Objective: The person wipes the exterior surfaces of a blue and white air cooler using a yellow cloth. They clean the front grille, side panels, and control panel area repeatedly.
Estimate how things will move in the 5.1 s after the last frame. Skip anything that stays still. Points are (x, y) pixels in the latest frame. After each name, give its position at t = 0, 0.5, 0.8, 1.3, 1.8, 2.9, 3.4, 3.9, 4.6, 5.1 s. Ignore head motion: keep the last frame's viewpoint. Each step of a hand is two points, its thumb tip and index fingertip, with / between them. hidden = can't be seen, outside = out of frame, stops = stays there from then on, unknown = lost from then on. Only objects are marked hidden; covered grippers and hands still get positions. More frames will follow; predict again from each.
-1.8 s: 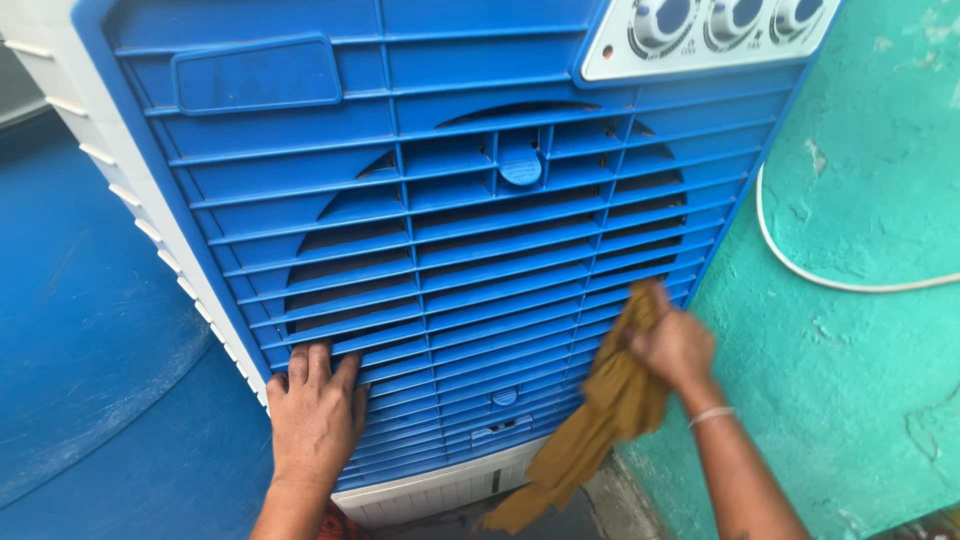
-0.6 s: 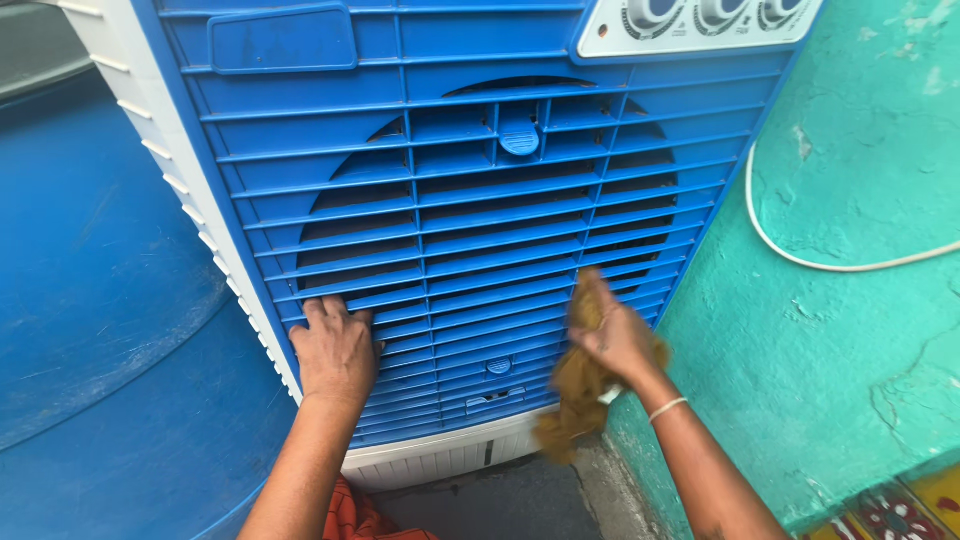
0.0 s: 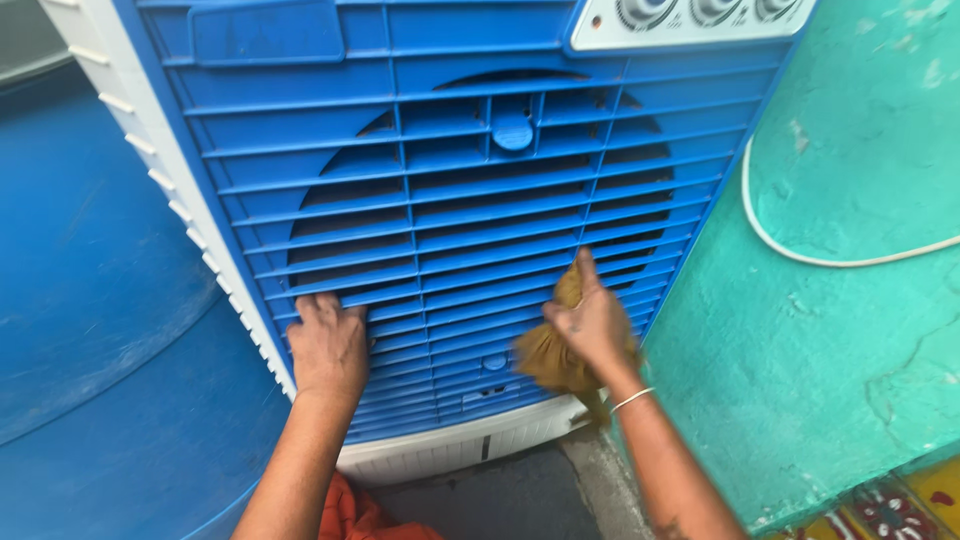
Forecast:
yellow cloth: (558, 353) (566, 348) (549, 361) (574, 361) (605, 358) (581, 356) (607, 365) (555, 389) (557, 385) (414, 400)
left hand: (367, 342)/(354, 317) (372, 344)/(353, 315) (365, 342)/(353, 321) (357, 340)/(351, 319) (373, 342)/(355, 311) (368, 340)/(356, 310) (362, 342)/(356, 315) (362, 337)/(359, 313) (370, 342)/(363, 318) (402, 392)/(366, 343)
right hand: (550, 311)/(590, 251) (561, 312)/(600, 252) (561, 290)/(583, 240) (560, 307)/(590, 247) (612, 299)/(640, 237) (592, 298)/(649, 248) (613, 299)/(644, 250) (570, 351)/(597, 285) (561, 342)/(588, 279) (419, 378)/(419, 306)

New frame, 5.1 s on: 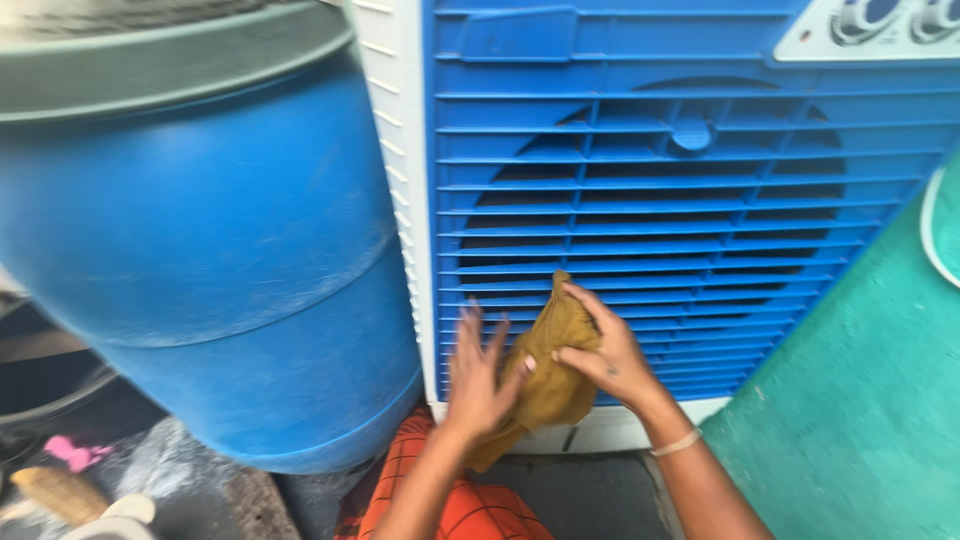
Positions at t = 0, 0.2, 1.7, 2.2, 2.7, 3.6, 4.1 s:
yellow cloth: (547, 372) (549, 384) (423, 215) (406, 118) (417, 284) (390, 284) (428, 201)
left hand: (531, 364)/(503, 314) (522, 402)/(529, 396) (430, 39)/outside outside (372, 184)/(377, 175) (431, 242)/(406, 215) (462, 48)/outside
right hand: (557, 353)/(561, 289) (571, 336)/(567, 289) (636, 73)/(690, 15) (630, 71)/(690, 26) (639, 57)/(694, 18) (629, 61)/(681, 15) (635, 64)/(698, 8)

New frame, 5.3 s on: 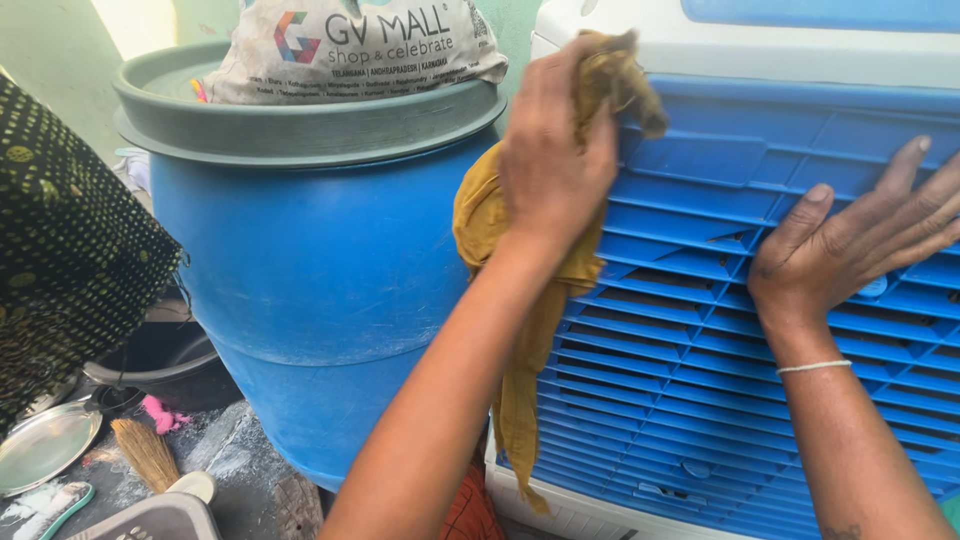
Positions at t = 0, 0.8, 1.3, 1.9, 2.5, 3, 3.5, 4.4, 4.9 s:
yellow cloth: (547, 262) (535, 314) (528, 183) (533, 293) (601, 249) (542, 217) (551, 230) (576, 219) (575, 245)
left hand: (600, 113)/(580, 55) (527, 197)/(500, 132) (534, 51)/(523, 27) (539, 147)/(500, 101) (620, 95)/(614, 62) (522, 59)/(502, 39) (524, 57)/(509, 44) (589, 62)/(575, 29) (623, 125)/(620, 84)
right hand: (823, 196)/(913, 153) (821, 197)/(912, 154) (800, 198)/(893, 147) (808, 208)/(898, 159) (803, 205)/(892, 154) stops

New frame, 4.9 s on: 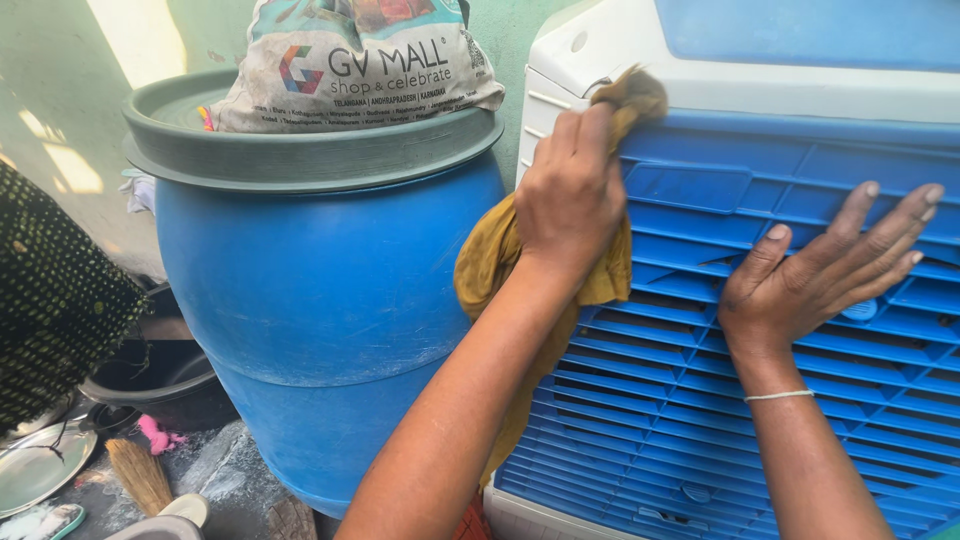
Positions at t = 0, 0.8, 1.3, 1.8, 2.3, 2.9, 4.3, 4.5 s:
yellow cloth: (562, 270) (675, 189) (624, 286) (709, 222) (945, 287) (587, 315) (562, 205) (565, 205)
left hand: (606, 157)/(602, 120) (954, 106)/(940, 115) (689, 132)/(722, 93) (928, 131)/outside outside (647, 134)/(665, 103) (596, 40)/(585, 9) (593, 21)/(579, 4)
right hand: (783, 231)/(862, 188) (753, 220)/(870, 201) (853, 302)/(940, 249) (940, 330)/outside (926, 324)/outside (933, 324)/outside (831, 288)/(905, 278) (834, 294)/(909, 289)

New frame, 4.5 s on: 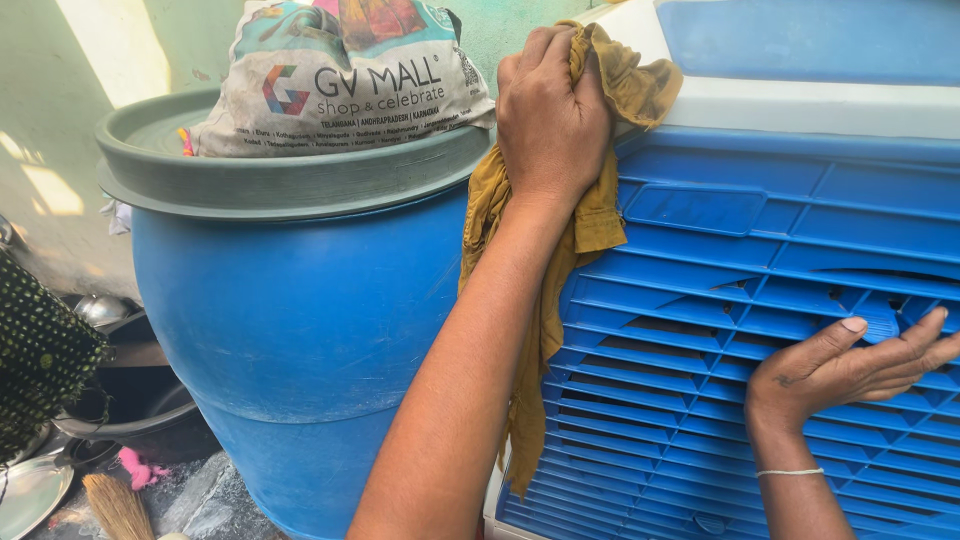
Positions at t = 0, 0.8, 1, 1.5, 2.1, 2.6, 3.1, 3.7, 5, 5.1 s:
yellow cloth: (567, 240) (500, 328) (503, 404) (509, 533) outside (501, 318) (510, 353) (559, 304) outside (450, 501)
left hand: (589, 51)/(573, 34) (522, 277)/(508, 232) (511, 347)/(505, 303) (478, 364)/(476, 320) outside (570, 184)/(526, 104) (510, 379)/(512, 347) (626, 164)/(569, 114) (484, 466)/(464, 395) (474, 393)/(468, 310)
right hand: (854, 323)/(933, 317) (830, 326)/(920, 327) (819, 327)/(927, 333) (546, 539)/(537, 517) (665, 445)/(608, 443) (784, 171)/(856, 114) (767, 181)/(821, 124) (791, 187)/(840, 122) (781, 205)/(835, 135) (786, 202)/(841, 130)

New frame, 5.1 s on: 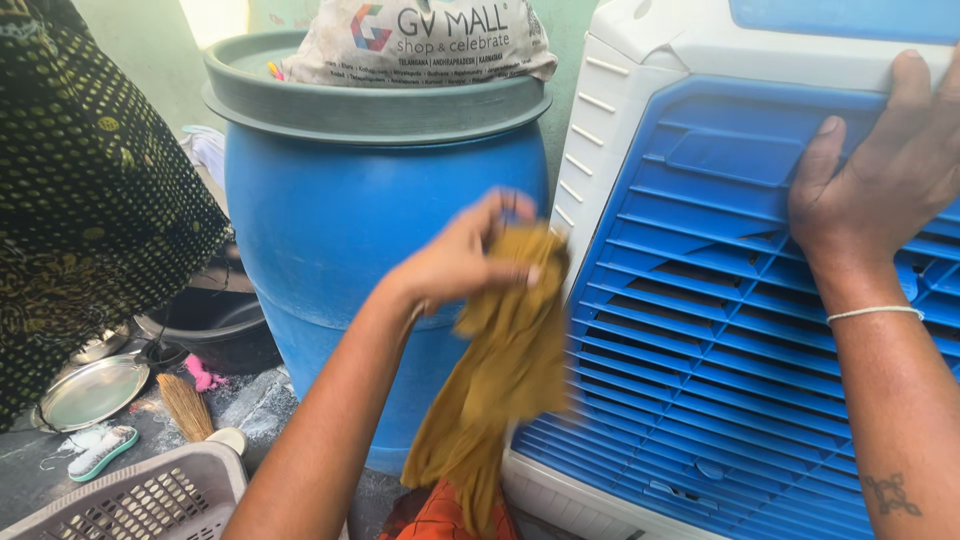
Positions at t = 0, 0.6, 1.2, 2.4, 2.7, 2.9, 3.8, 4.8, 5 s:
yellow cloth: (502, 368) (597, 323) (537, 268) (618, 235) (600, 205) (562, 208) (643, 200) (607, 521) outside
left hand: (537, 278)/(534, 219) (582, 273)/(592, 220) (579, 141)/(590, 87) (672, 91)/(595, 36) (604, 31)/(562, 20) (567, 70)/(571, 79) (672, 88)/(648, 30) (716, 435)/(651, 381) (959, 454)/(847, 368)
right hand: (838, 149)/(901, 83) (828, 147)/(893, 89) (851, 137)/(919, 76) (849, 139)/(914, 79) (838, 137)/(906, 79) (828, 141)/(889, 83) (851, 145)/(918, 78) (617, 538)/(673, 434) outside/(795, 476)

